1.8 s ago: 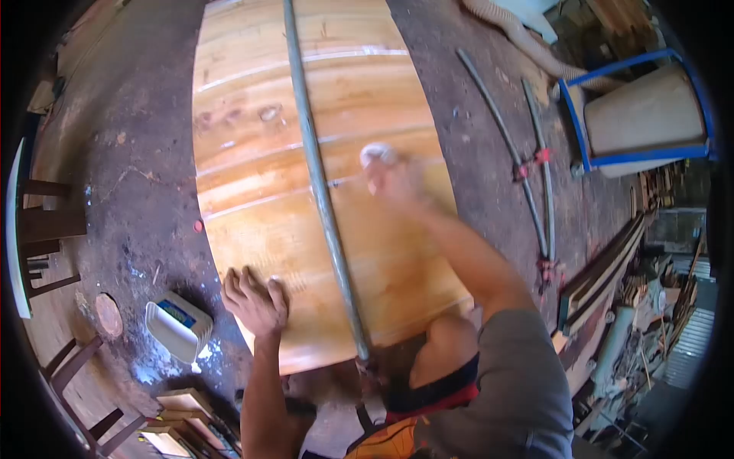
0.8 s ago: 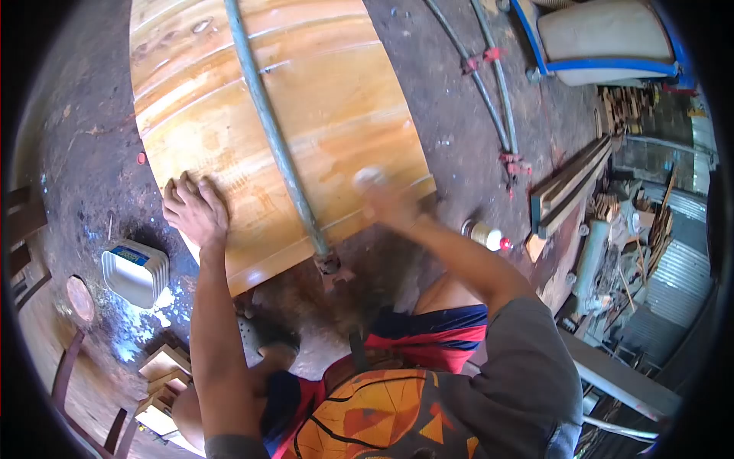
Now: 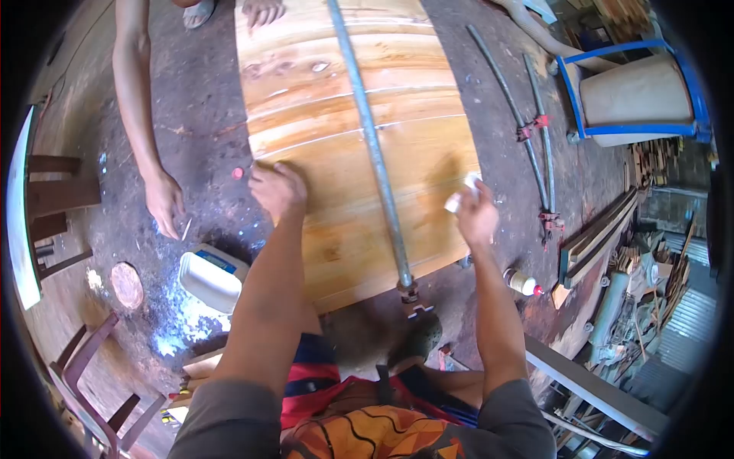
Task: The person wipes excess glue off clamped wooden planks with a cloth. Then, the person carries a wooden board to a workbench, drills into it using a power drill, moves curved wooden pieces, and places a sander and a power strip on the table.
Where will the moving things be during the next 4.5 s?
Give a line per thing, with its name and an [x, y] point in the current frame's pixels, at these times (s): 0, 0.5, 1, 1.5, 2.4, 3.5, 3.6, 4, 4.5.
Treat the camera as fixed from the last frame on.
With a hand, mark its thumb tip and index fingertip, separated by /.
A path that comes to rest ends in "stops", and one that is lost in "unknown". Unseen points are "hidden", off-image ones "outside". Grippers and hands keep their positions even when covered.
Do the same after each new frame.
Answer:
white cloth: [464, 192] [248, 98] [241, 96] [355, 5] [387, 16] [385, 22] [382, 22] [427, 22] [368, 15]
left hand: [278, 168]/[253, 170] [284, 161]/[253, 160] [286, 158]/[251, 159] stops
right hand: [466, 192]/[474, 183] [242, 110]/[245, 113] [255, 90]/[258, 84] [360, 12]/[361, 14] [394, 23]/[399, 28] [389, 15]/[392, 10] [383, 17]/[384, 14] [430, 14]/[437, 16] [366, 9]/[368, 6]

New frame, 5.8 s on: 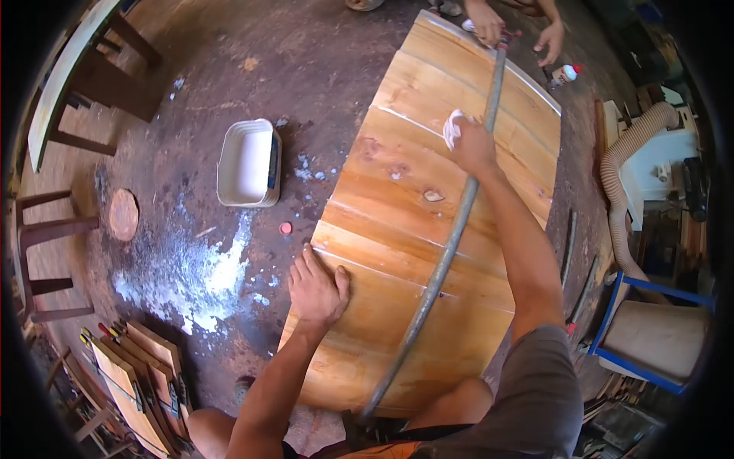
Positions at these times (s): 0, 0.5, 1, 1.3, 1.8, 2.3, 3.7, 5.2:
white cloth: [454, 129] [459, 128] [448, 125] [336, 94] [462, 136] [296, 100] [234, 192] hidden
left hand: [338, 270]/[304, 246] [338, 269]/[303, 245] [339, 270]/[305, 246] [342, 272]/[308, 248] [341, 270]/[306, 246] [342, 269]/[309, 246] [269, 396]/[256, 373] unknown
right hand: [458, 142]/[455, 125] [465, 135]/[462, 122] [449, 134]/[449, 120] [347, 107]/[339, 96] [470, 156]/[471, 139] [313, 107]/[308, 94] [516, 427]/[519, 418] unknown

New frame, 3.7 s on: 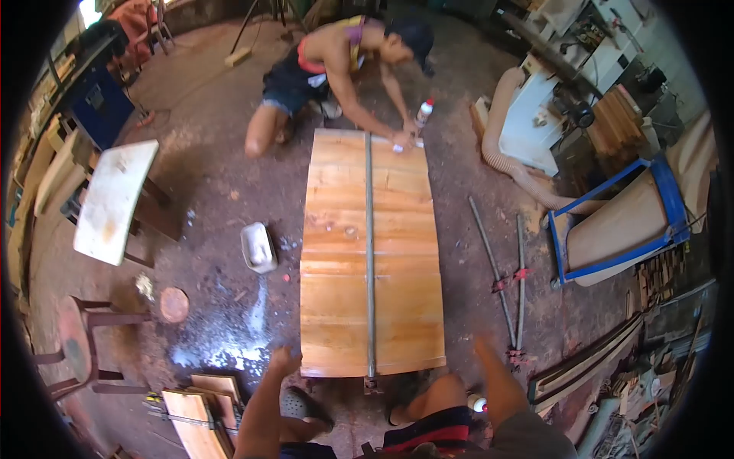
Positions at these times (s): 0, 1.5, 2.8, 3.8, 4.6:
left hand: [300, 355]/[290, 347] outside outside outside outside
right hand: [473, 334]/[475, 329] outside outside unknown

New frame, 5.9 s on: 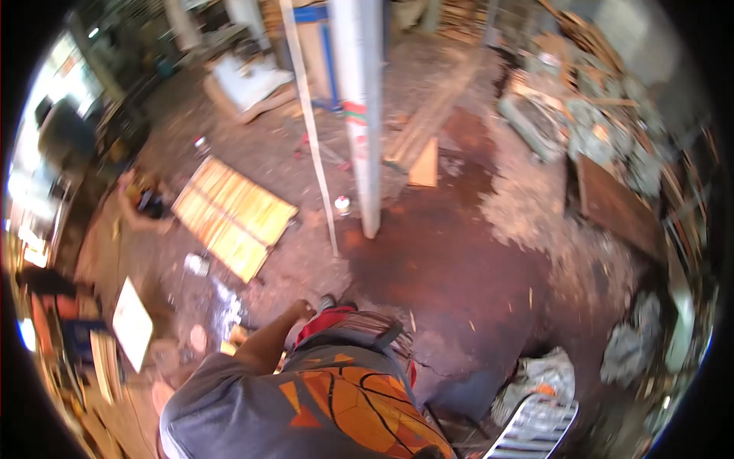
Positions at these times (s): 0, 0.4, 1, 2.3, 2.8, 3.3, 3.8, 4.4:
left hand: [315, 313]/[309, 310] [312, 315]/[309, 313] [279, 333]/[277, 335] [265, 326]/[270, 331] [290, 337]/[297, 341] [309, 353]/[316, 357] [351, 396]/[361, 393] [381, 422]/[387, 419]
right hand: [476, 432]/[470, 431] [451, 385]/[446, 385] [438, 321]/[434, 320] [313, 194]/[315, 198] [299, 178]/[302, 164] [361, 202]/[358, 199] [270, 307]/[267, 300] [265, 331]/[268, 325]

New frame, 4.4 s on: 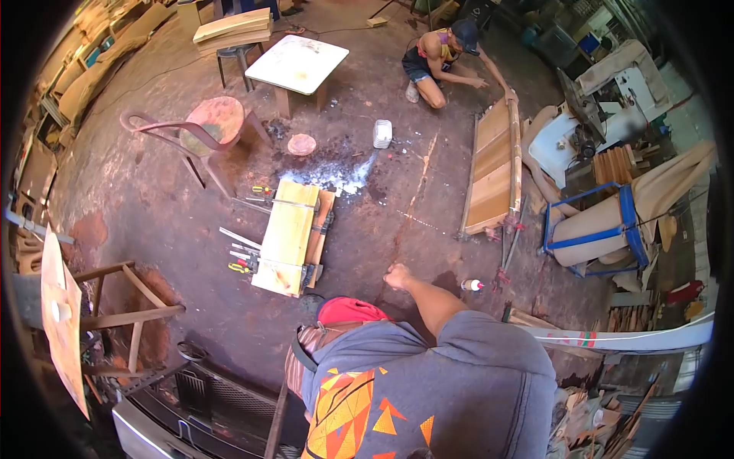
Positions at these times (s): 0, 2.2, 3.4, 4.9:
left hand: [305, 400]/[311, 405] [80, 216]/[83, 218] [45, 210]/[47, 212] unknown
right hand: [385, 278]/[388, 275] [125, 131]/[127, 130] [56, 161]/[58, 162] [23, 229]/[25, 228]

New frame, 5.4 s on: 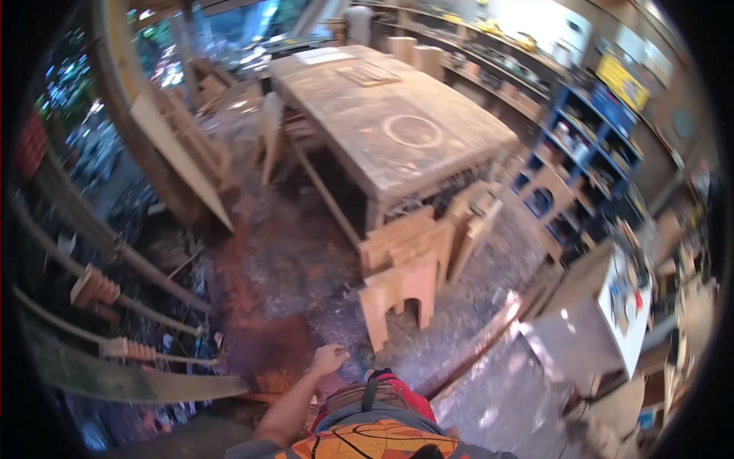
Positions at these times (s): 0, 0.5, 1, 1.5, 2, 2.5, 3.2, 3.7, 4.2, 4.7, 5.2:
left hand: [347, 354]/[342, 348] [288, 399]/[285, 406] [267, 354]/[263, 355] [222, 238]/[219, 240] [260, 177]/[258, 182] [268, 171]/[265, 175] [322, 88]/[319, 88] [352, 102]/[352, 98] [357, 106]/[358, 102] [311, 90]/[308, 86] [310, 91]/[307, 87]
right hand: [431, 430]/[435, 429] [412, 287]/[411, 288] [373, 331]/[381, 332] [315, 256]/[327, 269] [317, 202]/[323, 213] [342, 222]/[340, 230] [400, 189]/[402, 203] [391, 174]/[391, 189] [393, 177]/[393, 193] [399, 195]/[403, 206] [394, 187]/[402, 196]

